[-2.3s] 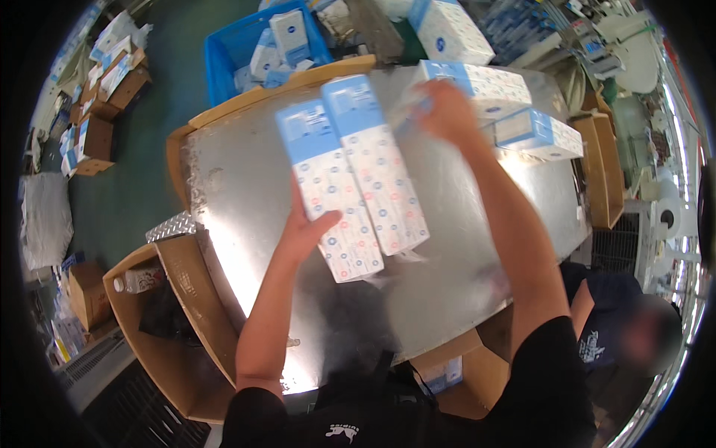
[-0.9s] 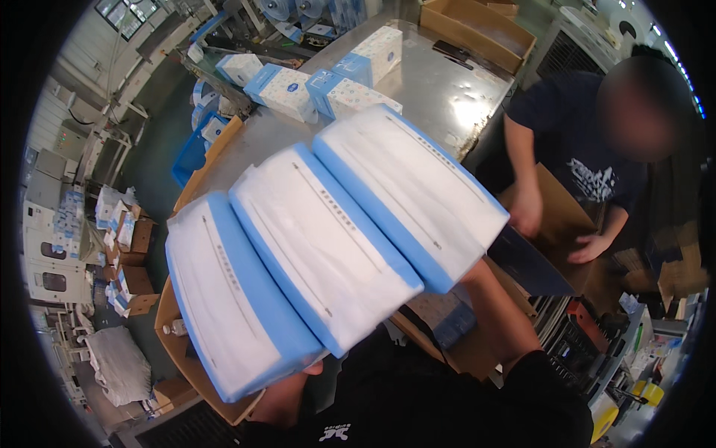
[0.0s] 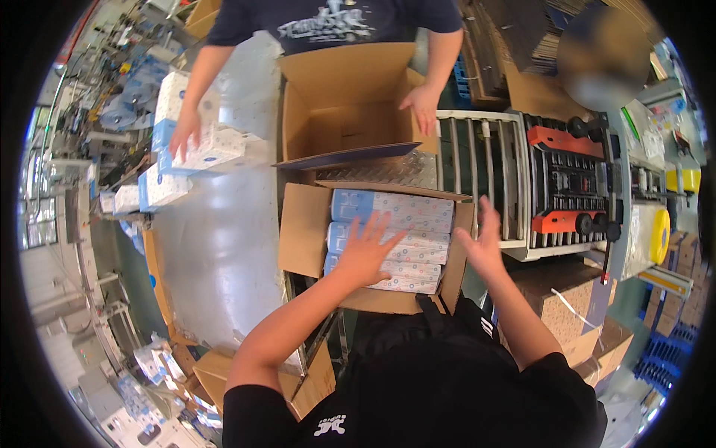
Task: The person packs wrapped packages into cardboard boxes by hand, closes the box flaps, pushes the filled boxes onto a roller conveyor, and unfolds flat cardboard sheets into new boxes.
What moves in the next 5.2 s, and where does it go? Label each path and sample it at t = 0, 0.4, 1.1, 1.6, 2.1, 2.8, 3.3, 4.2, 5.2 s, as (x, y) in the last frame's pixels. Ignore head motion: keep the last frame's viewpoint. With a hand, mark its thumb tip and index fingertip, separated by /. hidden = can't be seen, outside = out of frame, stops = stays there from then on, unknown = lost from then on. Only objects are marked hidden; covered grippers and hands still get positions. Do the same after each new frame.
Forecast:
brown cardboard box with navy flaps: (380, 246) (363, 242) (370, 244) (390, 233) (404, 239) (451, 186) (496, 158) (531, 98) hidden
brown cardboard box with navy flaps: (571, 308) (571, 308) (571, 308) (571, 308) (571, 308) (571, 308) (571, 308) (562, 296) (356, 296)
left hand: (387, 275)/(397, 230) (293, 233)/(279, 223) (293, 248)/(293, 248) (399, 240)/(405, 211) (375, 245)/(374, 219) (404, 194)/(384, 188) (471, 141)/(451, 126) (367, 239)/(367, 219) (353, 251)/(332, 218)
right hand: (453, 232)/(473, 201) (397, 275)/(404, 237) (406, 301)/(396, 268) (410, 275)/(427, 237) (450, 244)/(469, 238) (445, 175)/(465, 155) (510, 145)/(533, 138) (508, 323)/(509, 328) (417, 345)/(416, 328)

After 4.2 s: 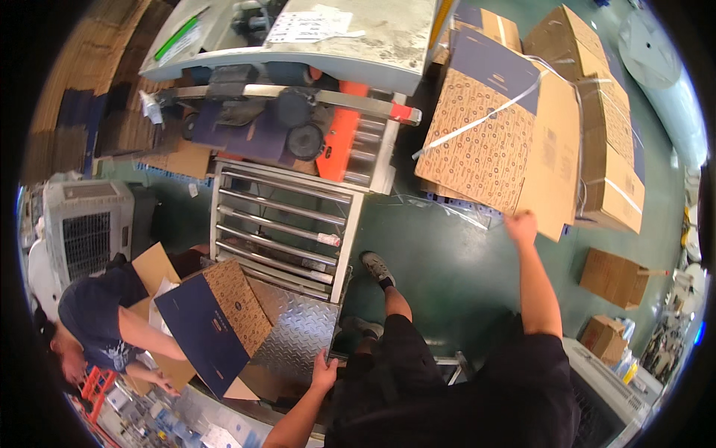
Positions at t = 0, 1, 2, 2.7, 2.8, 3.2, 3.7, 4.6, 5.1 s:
brown cardboard box with navy flaps: (500, 134) (325, 445) (328, 419) (298, 406) (301, 393) (282, 389) (300, 348) (319, 410) (319, 410)
left hand: (335, 359)/(322, 347) (310, 409)/(287, 404) (346, 405)/(312, 385) (274, 414)/(271, 407) (264, 412)/(269, 400) (279, 413)/(275, 393) (304, 368)/(275, 378) outside (484, 386)/(484, 385)
right hand: (506, 220)/(516, 214) (418, 404)/(399, 399) (351, 354)/(374, 342) (344, 323)/(343, 304) (350, 310)/(354, 298) (328, 418)/(304, 394) (312, 300)/(278, 286) (329, 356)/(309, 358) (325, 291)/(307, 293)

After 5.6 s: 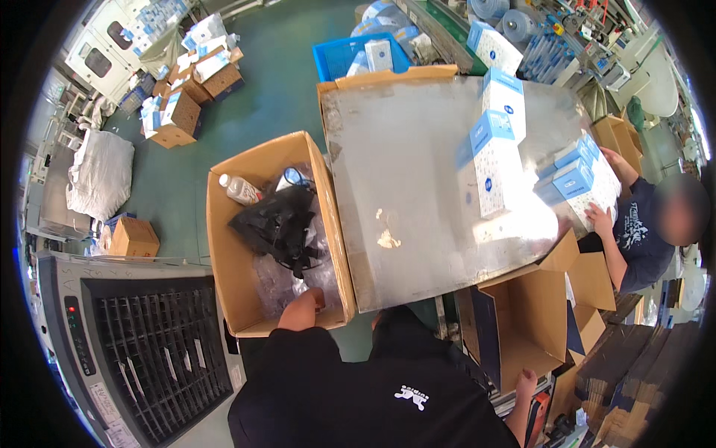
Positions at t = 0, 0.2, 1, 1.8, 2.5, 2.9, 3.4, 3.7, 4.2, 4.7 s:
blue-and-white tissue pack: (496, 166) (496, 166) (496, 166) (547, 191) (625, 197) (651, 302) (605, 358) (627, 375) (517, 307) (603, 284)
blue-and-white tissue pack: (503, 103) (503, 103) (503, 103) (545, 117) (561, 125) (607, 209) (625, 272) (569, 298) (594, 290) (624, 278)
blue-and-white tissue pack: hidden hidden (520, 77) (520, 77) (520, 77) (520, 77) (520, 77) (520, 77) (520, 77) (522, 196)
left hand: (332, 303)/(330, 297) (327, 297)/(327, 299) (475, 307)/(504, 276) (518, 136)/(519, 120) (503, 143)/(504, 119) (542, 199)/(549, 182) (546, 249)/(559, 237) (495, 259)/(510, 258) (507, 293)/(516, 289) (493, 187)/(493, 176)
right hand: (520, 374)/(523, 368) (520, 372)/(523, 366) (522, 363)/(533, 356) (505, 210)/(535, 205) (561, 239)/(586, 240) (578, 314)/(590, 308) (547, 346)/(555, 347) (554, 350)/(562, 347) (468, 323)/(478, 311) (510, 232)/(521, 227)

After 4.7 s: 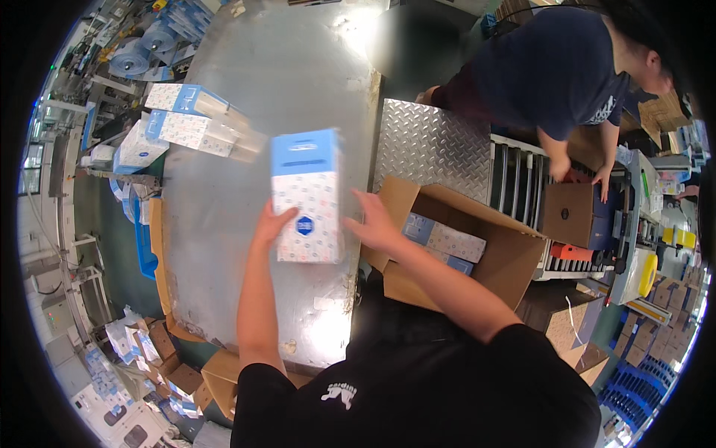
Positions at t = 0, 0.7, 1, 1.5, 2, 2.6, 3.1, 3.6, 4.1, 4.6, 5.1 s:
blue-and-white tissue pack: (307, 198) (476, 233) (448, 221) (437, 206) (437, 206) (437, 206) (437, 206) (437, 206) hidden hidden hidden
second bunch of three blue-and-white tissue packs: (192, 132) (192, 132) (192, 132) (229, 133) (331, 154) (322, 138) (317, 142) (318, 183) (318, 212) (484, 269) (431, 244)
left hand: (295, 211)/(286, 196) (420, 262)/(418, 221) (433, 324)/(431, 309) (276, 142)/(267, 99) (174, 169)/(173, 145) (301, 203)/(329, 202) (210, 130)/(214, 107) (276, 203)/(278, 192) (274, 270)/(254, 235) (422, 334)/(457, 261) (418, 232)/(436, 205)
right hand: (347, 218)/(352, 192) (469, 253)/(497, 223) (432, 248)/(428, 216) (438, 233)/(433, 221) (339, 183)/(344, 134) (323, 169)/(353, 119) (312, 157)/(345, 111) (352, 177)/(366, 153) (387, 263)/(377, 218) (491, 344)/(488, 320) (471, 303)/(485, 290)

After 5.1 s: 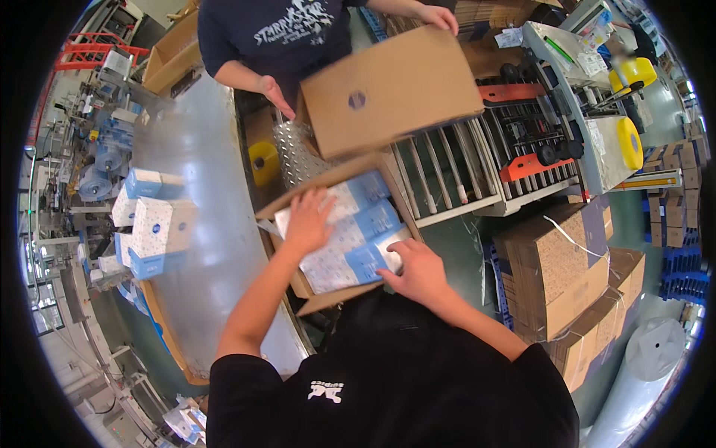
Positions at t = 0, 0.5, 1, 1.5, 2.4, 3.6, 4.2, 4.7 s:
brown cardboard box with navy flaps: (341, 233) (341, 233) (341, 233) (370, 230) (364, 220) (446, 134) (463, 85) hidden
second bunch of three blue-and-white tissue packs: (345, 233) (346, 237) (349, 240) (370, 223) (370, 223) hidden hidden hidden
brown cardboard box with navy flaps: (573, 263) (573, 263) (573, 263) (573, 263) (573, 263) (573, 263) (560, 235) (559, 224)
left hand: (331, 227)/(334, 198) (331, 261)/(319, 231) (338, 271)/(321, 239) (308, 249)/(304, 250) (360, 256)/(365, 233) (409, 124)/(394, 121) (403, 158)/(393, 155) (355, 201)/(360, 191)
right hand: (386, 269)/(394, 251) (376, 259)/(392, 238) (398, 212)/(404, 186) (396, 249)/(396, 214) (389, 266)/(389, 237) (458, 102)/(476, 89) (534, 267)/(531, 277) (507, 267)/(522, 263)

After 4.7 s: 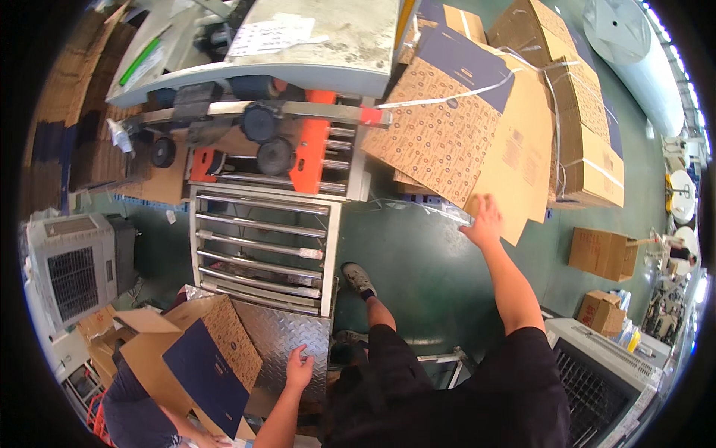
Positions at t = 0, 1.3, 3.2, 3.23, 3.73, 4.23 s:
brown cardboard box with navy flaps: (464, 132) (327, 442) (346, 423) outside (283, 426) (305, 413)
left hand: (312, 359)/(305, 346) (314, 410)/(290, 404) (291, 416)/(255, 404) (300, 420)/(267, 408) (271, 447)/(273, 434) (313, 420)/(290, 413)
right hand: (474, 220)/(481, 197) (406, 403)/(373, 388) (389, 353)/(378, 314) (390, 361)/(376, 321) (327, 355)/(319, 343) (319, 413)/(302, 411)

